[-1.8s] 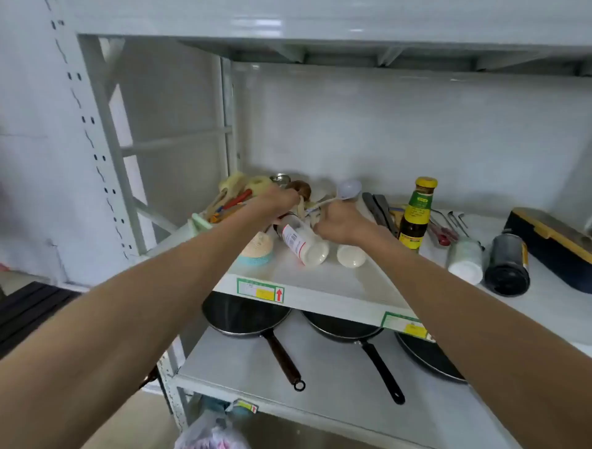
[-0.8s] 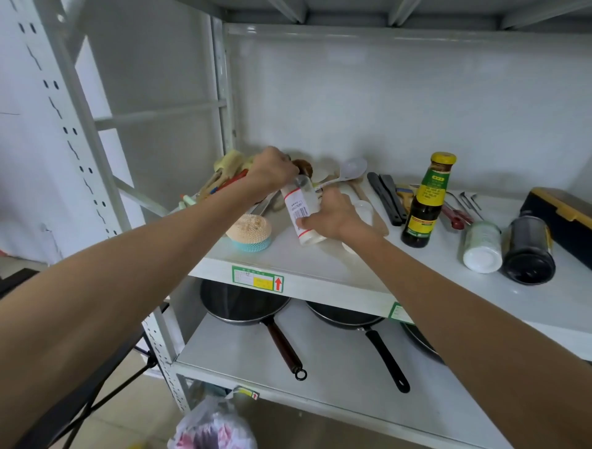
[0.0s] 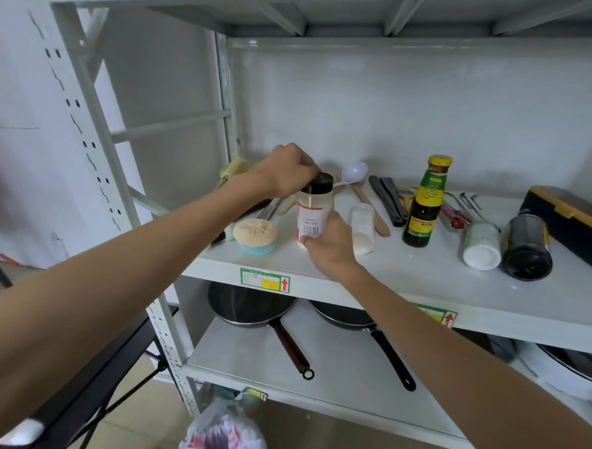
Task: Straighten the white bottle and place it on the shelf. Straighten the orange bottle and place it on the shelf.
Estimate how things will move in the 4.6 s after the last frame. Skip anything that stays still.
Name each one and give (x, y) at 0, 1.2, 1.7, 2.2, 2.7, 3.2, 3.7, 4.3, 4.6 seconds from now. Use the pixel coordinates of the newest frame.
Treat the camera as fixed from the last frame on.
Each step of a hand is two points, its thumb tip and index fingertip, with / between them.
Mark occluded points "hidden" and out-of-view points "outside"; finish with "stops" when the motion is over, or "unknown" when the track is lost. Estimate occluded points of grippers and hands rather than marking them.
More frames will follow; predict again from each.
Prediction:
white jar with orange label: (362, 228) (362, 228) (362, 228) (362, 228) (367, 224) (382, 223) stops
left hand: (311, 170)/(321, 179) (290, 184)/(325, 172) (303, 189)/(330, 173) (370, 256)/(353, 232) (381, 235)/(354, 236) (382, 255)/(356, 236) (395, 254)/(350, 227) (388, 245)/(360, 223) (397, 246)/(363, 223)
right hand: (302, 237)/(322, 216) (304, 222)/(317, 199) (333, 219)/(330, 194) (360, 185)/(365, 192) (352, 206)/(367, 202) (360, 202)/(378, 191) (366, 202)/(376, 198) (354, 194)/(379, 184) (366, 205)/(373, 194)

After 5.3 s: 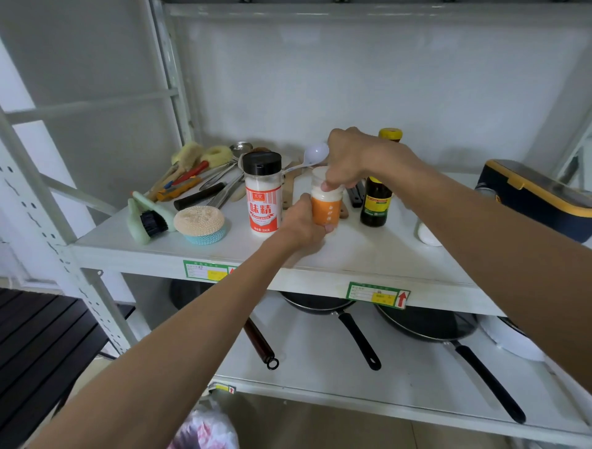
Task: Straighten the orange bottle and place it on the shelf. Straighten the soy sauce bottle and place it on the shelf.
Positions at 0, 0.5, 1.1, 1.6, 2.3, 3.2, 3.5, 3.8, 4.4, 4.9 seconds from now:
left hand: (333, 225)/(316, 202) (341, 229)/(316, 205) (339, 229)/(318, 206) (345, 229)/(326, 195) (376, 146)/(396, 128) (371, 131)/(397, 136) (368, 133)/(390, 140) (365, 132)/(388, 139) stops
right hand: (322, 187)/(339, 165) (318, 184)/(325, 156) (307, 187)/(338, 176) (375, 199)/(398, 179) (375, 219)/(385, 200) (364, 223)/(376, 204) (354, 221)/(374, 206) (347, 221)/(372, 208) stops

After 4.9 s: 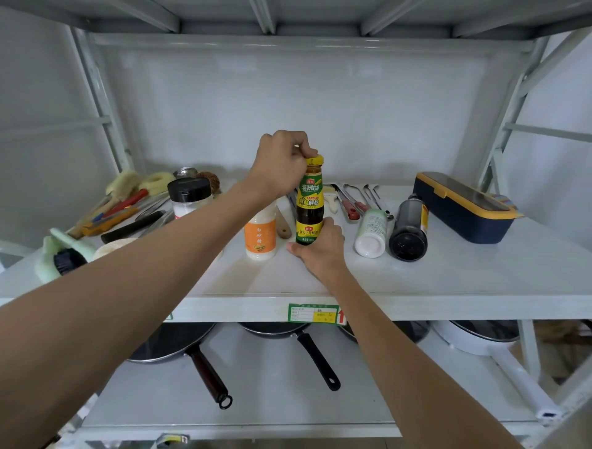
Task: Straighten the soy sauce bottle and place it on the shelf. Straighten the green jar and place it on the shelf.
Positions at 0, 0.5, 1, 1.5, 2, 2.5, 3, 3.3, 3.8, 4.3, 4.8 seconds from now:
white jar with green lid: (371, 233) (371, 233) (373, 230) (372, 230) (360, 224) (364, 225) (368, 224) (362, 225) (364, 226) (361, 225) (361, 221)
left hand: (288, 157)/(310, 162) (295, 148)/(311, 157) (374, 235)/(352, 219) (384, 234)/(356, 233) (367, 250)/(343, 238) (371, 251)/(341, 232) (386, 254)/(355, 241) (377, 254)/(350, 237) (376, 255)/(349, 240) (379, 257)/(355, 244) (375, 249)/(345, 225)
right hand: (288, 245)/(315, 225) (368, 198)/(367, 203) (369, 201)/(383, 199) (355, 214)/(374, 211) (345, 205)/(366, 190) (362, 218)/(360, 199) (354, 204)/(383, 198) (371, 207)/(356, 198) (358, 204)/(364, 197) (378, 208)/(350, 199) (427, 190)/(431, 189)

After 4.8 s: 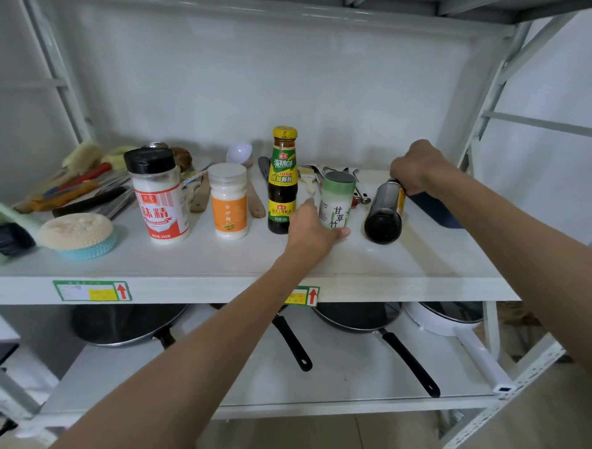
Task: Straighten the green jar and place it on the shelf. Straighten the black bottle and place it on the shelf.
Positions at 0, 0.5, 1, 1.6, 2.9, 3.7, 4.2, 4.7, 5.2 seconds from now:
tall black bottle with red and yellow label: (386, 210) (388, 204) (391, 206) (413, 174) stops
left hand: (348, 229)/(319, 205) (397, 226)/(367, 205) (401, 220)/(384, 213) (397, 233)/(375, 212) (417, 221)/(391, 195) (407, 222)/(389, 210) (415, 224)/(392, 213) (295, 226)/(293, 202) (232, 239)/(206, 214)
right hand: (403, 171)/(407, 170) (371, 182)/(398, 184) (374, 194)/(387, 194) (391, 161)/(419, 152) (420, 150)/(415, 136) (409, 141)/(420, 133) (408, 138)/(421, 132) (421, 179)/(455, 165) (378, 220)/(406, 210)

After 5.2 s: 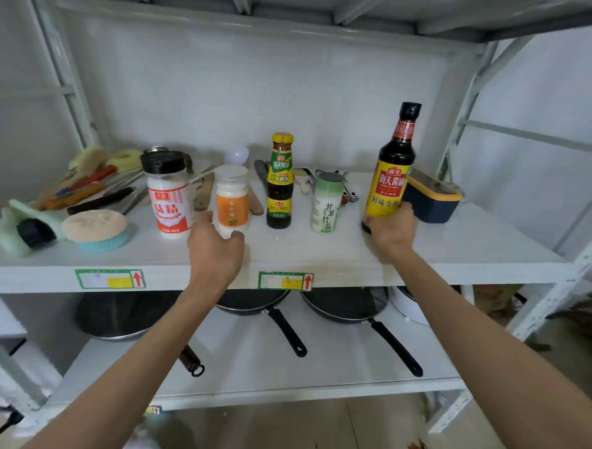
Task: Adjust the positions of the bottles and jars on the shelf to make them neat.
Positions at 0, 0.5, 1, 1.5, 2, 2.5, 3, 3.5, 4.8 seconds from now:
white jar with orange label: (232, 198) (232, 198) (232, 198) (232, 198) (232, 198) (233, 196) (254, 196) stops
sauce bottle with yellow cap and green label: (280, 181) (280, 181) (280, 181) (280, 181) (280, 181) (291, 181) (329, 184) stops
white jar with green lid: (327, 203) (327, 203) (327, 203) (342, 203) (369, 201) stops
tall black bottle with red and yellow label: (392, 173) (431, 175) (438, 174) stops
left hand: (237, 231)/(213, 209) (241, 236)/(221, 215) (229, 234)/(208, 211) (222, 235)/(202, 211) (223, 235)/(205, 211) (246, 213)/(227, 200) (260, 217)/(243, 199) (251, 217)/(233, 204) (240, 220)/(243, 217)
right hand: (365, 214)/(390, 206) (405, 216)/(425, 212) (356, 215)/(401, 189) (328, 219)/(346, 204) (310, 216)/(348, 198) (275, 210)/(293, 196) (313, 215)/(329, 202) (257, 218)/(271, 201) (252, 227)/(262, 214)

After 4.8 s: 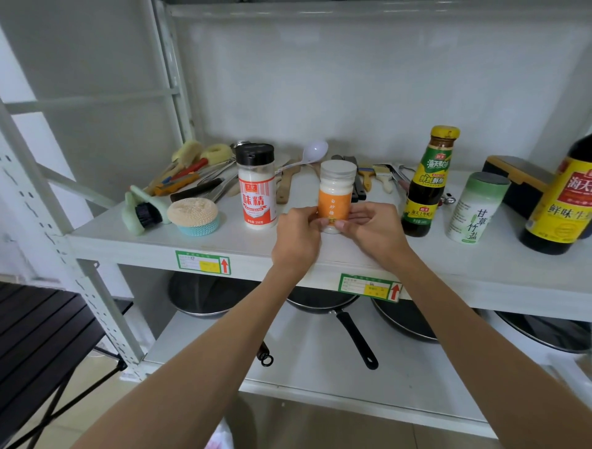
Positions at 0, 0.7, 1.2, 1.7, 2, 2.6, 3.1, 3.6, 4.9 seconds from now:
sauce bottle with yellow cap and green label: (428, 182) (427, 182) (415, 185) stops
white jar with green lid: (477, 208) (477, 208) (477, 208) (477, 208) (477, 208) (477, 208) (477, 208) (479, 208) (499, 213)
left hand: (323, 216)/(325, 214) (381, 242)/(392, 227) (388, 248)/(398, 227) (392, 246)/(395, 228) (392, 243)/(394, 222) (391, 243)/(395, 222) (389, 241)/(388, 218) (488, 256)/(476, 232) (472, 250)/(469, 222)
right hand: (335, 224)/(344, 212) (412, 235)/(434, 205) (397, 238)/(408, 212) (402, 234)/(411, 210) (403, 235)/(413, 211) (402, 236)/(414, 210) (418, 236)/(432, 213) (501, 240)/(500, 223) (493, 245)/(505, 226)

